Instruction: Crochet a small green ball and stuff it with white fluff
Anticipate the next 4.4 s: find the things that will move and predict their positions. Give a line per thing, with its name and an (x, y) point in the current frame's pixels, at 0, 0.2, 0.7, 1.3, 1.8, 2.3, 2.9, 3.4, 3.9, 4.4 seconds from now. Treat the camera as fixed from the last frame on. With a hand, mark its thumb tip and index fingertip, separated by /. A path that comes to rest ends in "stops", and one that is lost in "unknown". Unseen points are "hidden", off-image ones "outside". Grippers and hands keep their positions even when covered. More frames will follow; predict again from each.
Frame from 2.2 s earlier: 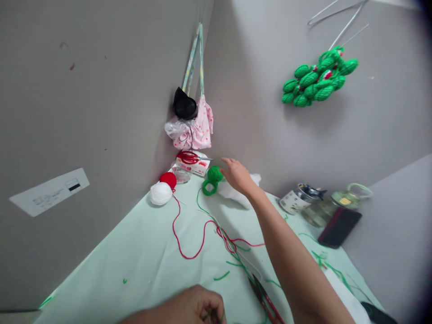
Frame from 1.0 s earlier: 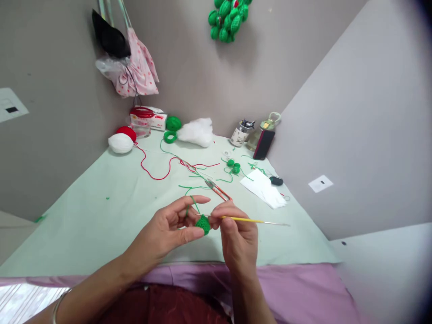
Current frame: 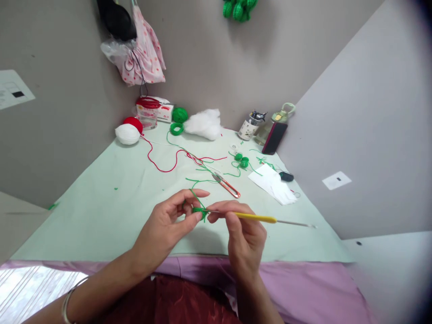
yellow-handled crochet hook: (255, 217) (245, 240) (240, 237) (245, 222) (242, 214) (249, 221) (246, 223) (242, 213) (231, 248) (247, 222)
left hand: (203, 210)/(207, 197) (201, 210)/(206, 197) (206, 207)/(202, 184) (207, 208)/(210, 190) (206, 205)/(209, 190) (202, 209)/(206, 193) (208, 207)/(209, 187) (208, 209)/(211, 191) (205, 210)/(205, 191) (210, 211)/(211, 191)
right hand: (227, 211)/(217, 209) (212, 222)/(202, 213) (212, 220)/(202, 213) (218, 209)/(207, 209) (221, 205)/(213, 205) (219, 213)/(206, 210) (214, 213)/(205, 208) (221, 204)/(211, 205) (210, 221)/(199, 215) (216, 211)/(206, 209)

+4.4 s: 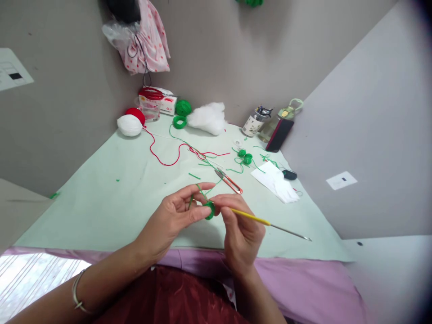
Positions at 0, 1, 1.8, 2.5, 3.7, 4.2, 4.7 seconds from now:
yellow-handled crochet hook: (252, 218) (231, 248) (257, 207) (247, 214) (243, 247) (250, 211) (253, 214)
small green crochet piece: (209, 210) (201, 205) (203, 209) (206, 208) (199, 206) (204, 208) (205, 211)
left hand: (215, 206)/(215, 186) (208, 206)/(210, 185) (207, 207)/(212, 188) (210, 205)/(213, 186) (205, 206)/(207, 190) (208, 205)/(212, 185) (210, 210)/(216, 189)
right hand: (220, 206)/(211, 204) (213, 216)/(203, 210) (232, 204)/(222, 207) (224, 202)/(215, 203) (214, 218)/(203, 213) (226, 205)/(214, 207) (228, 204)/(217, 207)

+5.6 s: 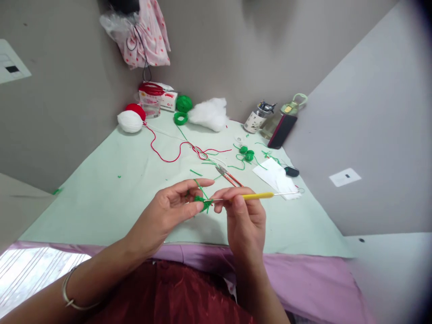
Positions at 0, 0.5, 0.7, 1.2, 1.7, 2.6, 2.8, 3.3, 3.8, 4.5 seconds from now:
yellow-handled crochet hook: (255, 196) (266, 225) (254, 206) (250, 207) (243, 204) (262, 210) (251, 209) (249, 207) (257, 204) (259, 206)
right hand: (236, 195)/(225, 200) (230, 210)/(216, 206) (228, 199)/(218, 200) (220, 200)/(210, 200) (223, 196)/(214, 197) (229, 202)/(217, 200) (222, 199)/(211, 198) (225, 197)/(216, 197) (232, 198)/(219, 199) (234, 202)/(222, 204)

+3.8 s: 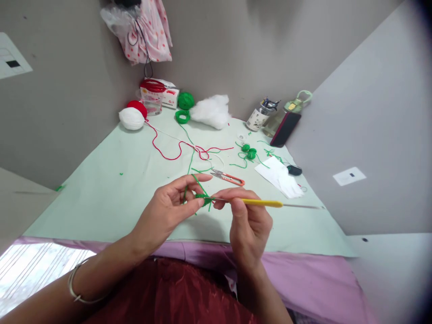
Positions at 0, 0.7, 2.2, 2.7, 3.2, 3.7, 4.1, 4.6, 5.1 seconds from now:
yellow-handled crochet hook: (261, 202) (263, 204) (230, 264) (219, 248) (255, 206) (261, 194) (232, 240) (264, 202) (248, 205)
left hand: (206, 198)/(211, 179) (208, 199)/(212, 182) (204, 198)/(209, 185) (212, 198)/(211, 176) (214, 198)/(216, 176) (218, 202)/(221, 179) (215, 195)/(215, 176) (210, 190)/(211, 173) (215, 197)/(205, 168)
right hand: (235, 196)/(222, 196) (237, 200)/(225, 201) (210, 220)/(200, 212) (211, 211)/(199, 203) (227, 197)/(217, 198) (240, 192)/(231, 197) (218, 203)/(211, 198) (231, 194)/(222, 192) (222, 195)/(213, 194)

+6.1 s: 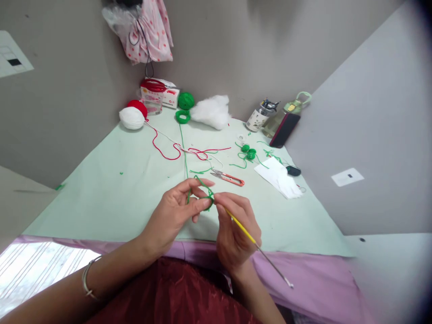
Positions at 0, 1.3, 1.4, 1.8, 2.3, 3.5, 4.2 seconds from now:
yellow-handled crochet hook: (246, 233) (255, 196) (257, 195) (264, 207) (225, 248) (257, 193) (264, 221)
left hand: (214, 197)/(213, 187) (213, 198)/(214, 175) (211, 198)/(213, 175) (209, 198)/(211, 176) (214, 198)/(211, 175) (211, 194)/(215, 180) (208, 197)/(210, 180)
right hand: (222, 204)/(215, 197) (236, 192)/(226, 194) (238, 192)/(227, 195) (236, 201)/(225, 199) (216, 210)/(208, 204) (238, 191)/(226, 194) (228, 208)/(219, 203)

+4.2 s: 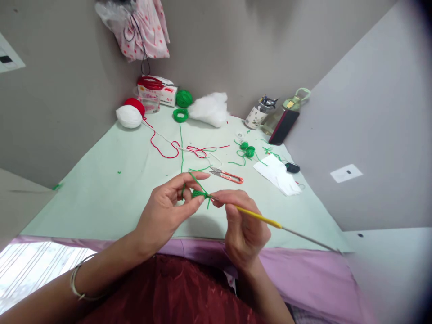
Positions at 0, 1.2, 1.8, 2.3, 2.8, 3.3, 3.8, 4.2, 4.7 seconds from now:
yellow-handled crochet hook: (261, 218) (253, 196) (250, 222) (252, 205) (248, 201) (260, 198) (267, 202) (228, 238) (249, 191)
right hand: (226, 206)/(216, 200) (228, 191)/(219, 192) (218, 206)/(207, 198) (222, 196)/(213, 192) (224, 192)/(215, 191) (233, 195)/(220, 193) (235, 197)/(223, 196) (215, 204)/(207, 196) (232, 189)/(220, 193)

